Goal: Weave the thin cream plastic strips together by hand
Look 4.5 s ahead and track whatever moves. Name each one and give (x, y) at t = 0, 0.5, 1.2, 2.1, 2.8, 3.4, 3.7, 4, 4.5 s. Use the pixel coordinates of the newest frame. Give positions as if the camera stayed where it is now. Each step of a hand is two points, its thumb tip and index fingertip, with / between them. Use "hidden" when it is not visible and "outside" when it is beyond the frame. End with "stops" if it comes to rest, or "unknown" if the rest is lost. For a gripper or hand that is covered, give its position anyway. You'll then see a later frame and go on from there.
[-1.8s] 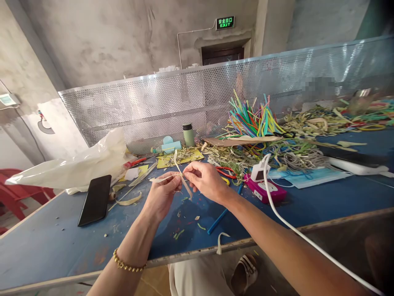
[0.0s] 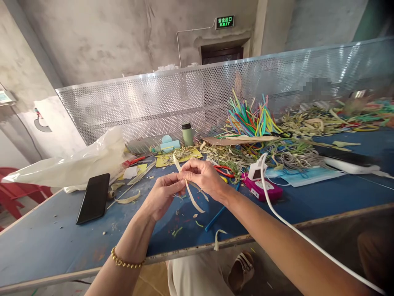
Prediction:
thin cream plastic strips: (185, 180) (185, 172) (178, 174) (182, 176) (181, 178) (186, 184) (187, 181) (182, 176) (179, 172)
left hand: (188, 182)/(189, 184) (184, 177)/(185, 177) (182, 175)/(180, 181) (184, 177)/(183, 182) (184, 177)/(183, 183) (192, 183)/(189, 190) (192, 183)/(189, 192) (186, 177)/(184, 183) (181, 173)/(181, 177)
right hand: (180, 174)/(182, 176) (185, 166)/(187, 170) (180, 177)/(184, 183) (182, 172)/(183, 174) (183, 170)/(187, 174) (180, 177)/(182, 178) (182, 173)/(184, 175) (189, 161)/(189, 167) (183, 178)/(186, 185)

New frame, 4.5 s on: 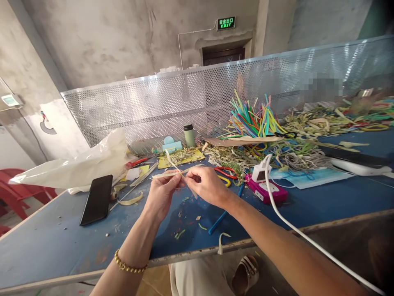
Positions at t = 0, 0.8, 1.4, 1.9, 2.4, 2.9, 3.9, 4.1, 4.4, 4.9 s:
thin cream plastic strips: (182, 173) (189, 183) (190, 181) (184, 180) (184, 178) (180, 177) (184, 185) (185, 185) (180, 176) (179, 177)
left hand: (184, 175)/(183, 179) (191, 185)/(192, 194) (192, 183)/(193, 190) (185, 183)/(185, 184) (187, 178)/(187, 182) (186, 179)/(185, 183) (192, 192)/(187, 195) (192, 187)/(186, 195) (183, 177)/(183, 181) (181, 176)/(182, 178)
right hand: (186, 180)/(189, 187) (187, 172)/(188, 178) (187, 174)/(193, 176) (188, 169)/(189, 173) (186, 174)/(183, 177) (184, 176)/(180, 176) (177, 181)/(170, 177) (177, 181)/(175, 182) (186, 176)/(185, 178) (186, 178)/(182, 180)

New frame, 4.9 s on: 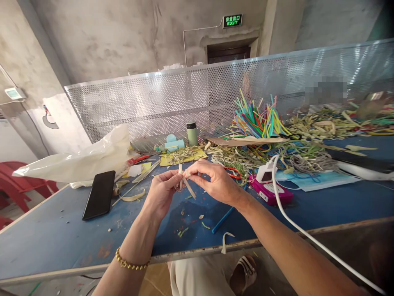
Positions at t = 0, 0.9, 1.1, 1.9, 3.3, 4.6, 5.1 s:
left hand: (186, 174)/(186, 176) (187, 175)/(186, 178) (187, 174)/(186, 178) (181, 172)/(180, 178) (186, 172)/(182, 177) (195, 181)/(190, 187) (188, 178)/(184, 187)
right hand: (190, 176)/(187, 178) (193, 175)/(194, 178) (194, 173)/(195, 178) (191, 179)/(184, 182) (189, 177)/(185, 180) (193, 181)/(195, 181) (191, 181)/(190, 177)

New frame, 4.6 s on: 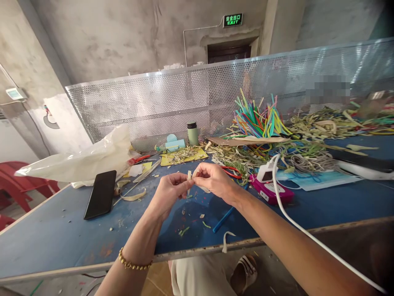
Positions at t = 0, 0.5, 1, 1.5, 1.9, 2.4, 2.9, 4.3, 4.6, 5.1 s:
thin cream plastic strips: (190, 176) (185, 174) (185, 174) (187, 174) (190, 174) (190, 174) (189, 174) (184, 171) stops
left hand: (196, 180)/(191, 186) (189, 177)/(185, 186) (187, 175)/(185, 182) (188, 175)/(188, 180) (191, 178)/(193, 182) (191, 176)/(191, 181) (195, 177)/(193, 184) (188, 175)/(187, 181) stops
right hand: (194, 181)/(196, 181) (192, 180)/(190, 176) (202, 169)/(195, 165) (197, 168)/(192, 171) (197, 170)/(194, 169) (198, 166)/(196, 167) (192, 170)/(193, 176) (191, 173)/(191, 179) (197, 174)/(199, 179) (191, 171)/(190, 174)

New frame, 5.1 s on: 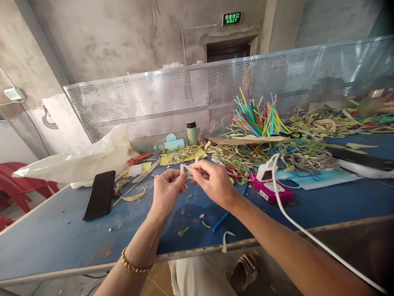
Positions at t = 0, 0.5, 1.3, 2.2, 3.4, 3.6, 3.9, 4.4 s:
thin cream plastic strips: (184, 169) (186, 171) (193, 179) (198, 182) (189, 177) (187, 174) stops
left hand: (188, 174)/(186, 180) (190, 173)/(188, 179) (197, 182)/(196, 191) (203, 188)/(200, 194) (194, 179)/(189, 190) (191, 176)/(189, 185) stops
right hand: (190, 171)/(189, 174) (194, 176)/(194, 181) (189, 175)/(194, 177) (190, 168)/(192, 172) (187, 165)/(191, 170) (189, 171)/(194, 180) (190, 174)/(194, 180) (186, 174)/(190, 178)

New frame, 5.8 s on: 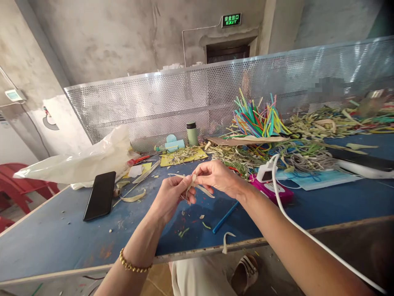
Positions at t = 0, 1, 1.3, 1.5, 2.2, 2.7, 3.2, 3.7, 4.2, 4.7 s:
thin cream plastic strips: (191, 181) (183, 172) (183, 172) (184, 171) (184, 172) (179, 170) (190, 175) (190, 176) (187, 176) (187, 175)
left hand: (196, 177)/(195, 190) (186, 171)/(185, 175) (186, 171)/(186, 172) (186, 170)/(185, 170) (186, 169)/(185, 171) (179, 168)/(179, 170) (192, 174)/(193, 178) (194, 175)/(193, 180) (191, 174)/(190, 185) (190, 175)/(190, 183)
right hand: (191, 179)/(194, 182) (190, 171)/(192, 178) (185, 179)/(191, 188) (188, 180)/(191, 187) (189, 183)/(191, 187) (191, 187)/(194, 191) (189, 172)/(192, 176) (190, 171)/(194, 174) (189, 176)/(192, 180) (193, 171)/(194, 177)

